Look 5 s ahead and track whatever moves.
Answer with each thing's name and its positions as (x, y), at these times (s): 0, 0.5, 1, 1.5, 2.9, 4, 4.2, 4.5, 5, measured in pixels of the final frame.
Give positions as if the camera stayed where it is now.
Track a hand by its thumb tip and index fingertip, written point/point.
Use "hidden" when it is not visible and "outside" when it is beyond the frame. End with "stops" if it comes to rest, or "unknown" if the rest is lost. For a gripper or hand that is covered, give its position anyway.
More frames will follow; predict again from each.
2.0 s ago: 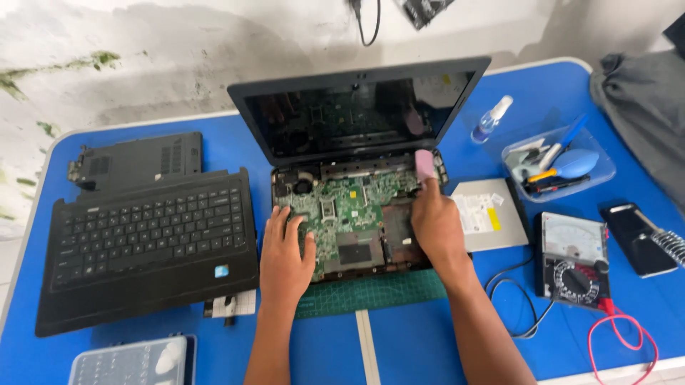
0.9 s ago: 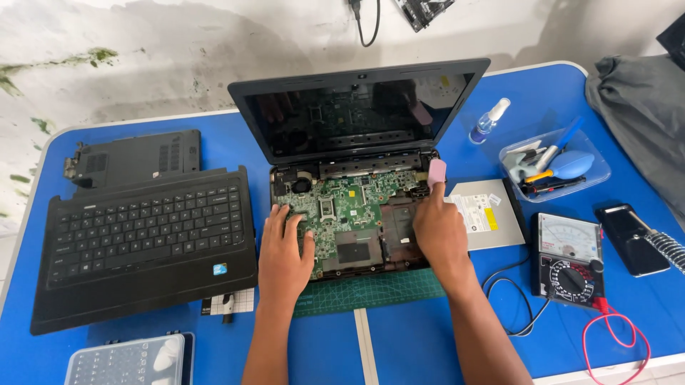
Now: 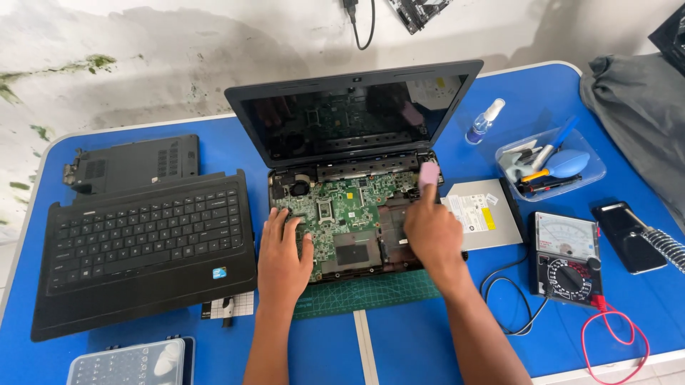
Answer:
pink cleaning brush: (429, 178) (435, 176) (418, 180) (405, 180) (371, 193) (379, 189) (391, 185) (369, 195) (365, 202)
right hand: (416, 210)/(426, 195) (421, 206)/(433, 193) (406, 213)/(415, 198) (409, 214)/(408, 194) (386, 217)/(380, 203) (390, 215)/(385, 201) (399, 211)/(392, 196) (384, 218)/(374, 202) (380, 223)/(372, 207)

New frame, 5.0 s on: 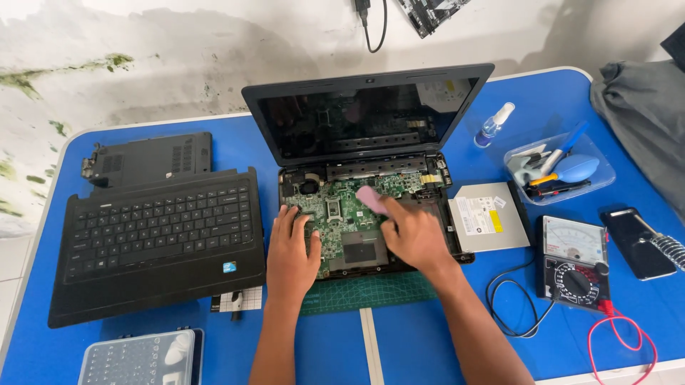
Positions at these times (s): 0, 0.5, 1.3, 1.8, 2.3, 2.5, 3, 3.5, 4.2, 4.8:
pink cleaning brush: (374, 201) (357, 211) (375, 205) (384, 205) (384, 211) (379, 214) (379, 212) (370, 215) (348, 226) (351, 220)
right hand: (388, 222)/(380, 207) (375, 232)/(363, 217) (390, 224)/(375, 214) (391, 217)/(388, 210) (389, 220)/(394, 215) (382, 223)/(387, 222) (380, 222)/(389, 218) (372, 226)/(378, 220) (355, 235)/(359, 227) (361, 229)/(364, 220)

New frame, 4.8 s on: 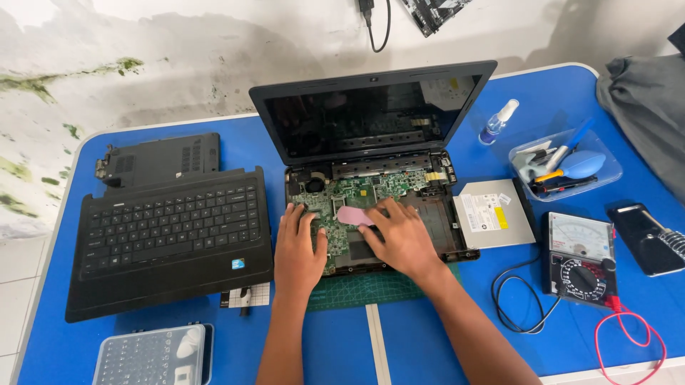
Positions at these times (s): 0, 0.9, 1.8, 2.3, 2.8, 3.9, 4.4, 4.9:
pink cleaning brush: (356, 217) (370, 213) (374, 209) (364, 215) (362, 216) (362, 218) (361, 222) (359, 224)
right hand: (366, 226)/(369, 217) (374, 220)/(379, 214) (378, 216)/(386, 212) (369, 221)/(375, 215) (367, 223)/(372, 217) (368, 225)/(370, 216) (367, 228)/(371, 221) (367, 229)/(371, 224)

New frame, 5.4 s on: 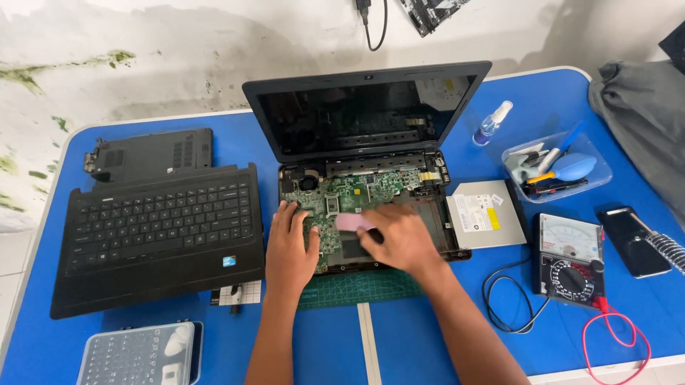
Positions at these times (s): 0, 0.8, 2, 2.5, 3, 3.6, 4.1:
pink cleaning brush: (354, 222) (363, 213) (386, 209) (361, 223) (348, 229) (338, 231) (340, 230)
left hand: (312, 228)/(307, 214) (312, 228)/(306, 213) (312, 229)/(306, 214) (312, 229)/(306, 214) (307, 227)/(306, 214) (298, 229)/(305, 213) (297, 228)/(295, 203)
right hand: (361, 229)/(366, 224) (368, 222)/(372, 217) (386, 221)/(393, 209) (364, 235)/(371, 228) (355, 238)/(357, 231) (346, 239)/(342, 231) (351, 237)/(348, 230)

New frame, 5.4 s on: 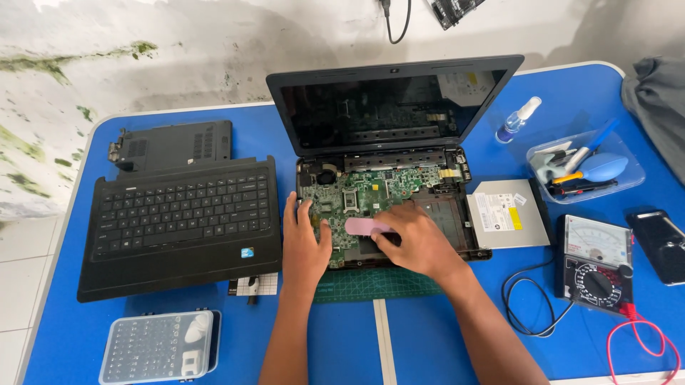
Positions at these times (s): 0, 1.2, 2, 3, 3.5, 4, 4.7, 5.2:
pink cleaning brush: (365, 227) (380, 228) (381, 234) (388, 248) (380, 241) (387, 227) (356, 237) (350, 235)
right hand: (375, 234)/(373, 227) (385, 225)/(394, 223) (387, 231)/(397, 226) (394, 244)/(401, 244) (385, 242)/(396, 239) (390, 233)/(404, 230) (360, 236)/(372, 236) (355, 236)/(363, 236)

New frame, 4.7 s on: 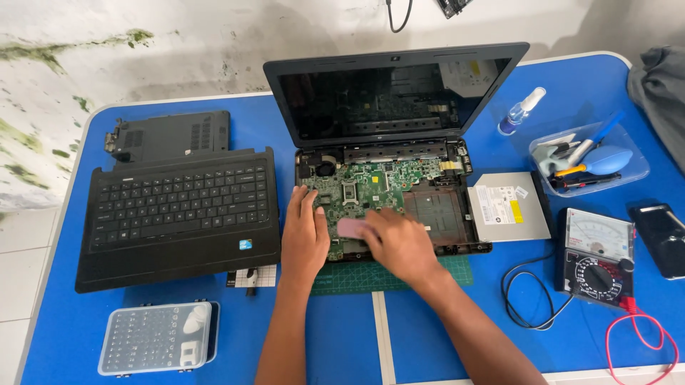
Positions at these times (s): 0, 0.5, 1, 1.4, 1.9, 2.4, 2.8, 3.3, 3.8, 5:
pink cleaning brush: (355, 229) (349, 226) (346, 221) (343, 216) (344, 213) (331, 217) (340, 208) (335, 213) (329, 224) (326, 192)
left hand: (316, 209)/(316, 192) (319, 209)/(317, 190) (317, 218)/(314, 187) (322, 225)/(317, 186) (320, 228)/(318, 189) (318, 226)/(323, 194) (297, 226)/(311, 192) (284, 227)/(304, 188) (286, 226)/(296, 185) (305, 227)/(283, 185)
right hand: (359, 228)/(372, 228) (354, 228)/(362, 228) (353, 233)/(355, 223) (361, 226)/(350, 222) (358, 226)/(352, 226) (354, 235)/(339, 226) (363, 225)/(349, 216) (358, 233)/(345, 222) (355, 236)/(341, 224) (355, 208)/(339, 198)

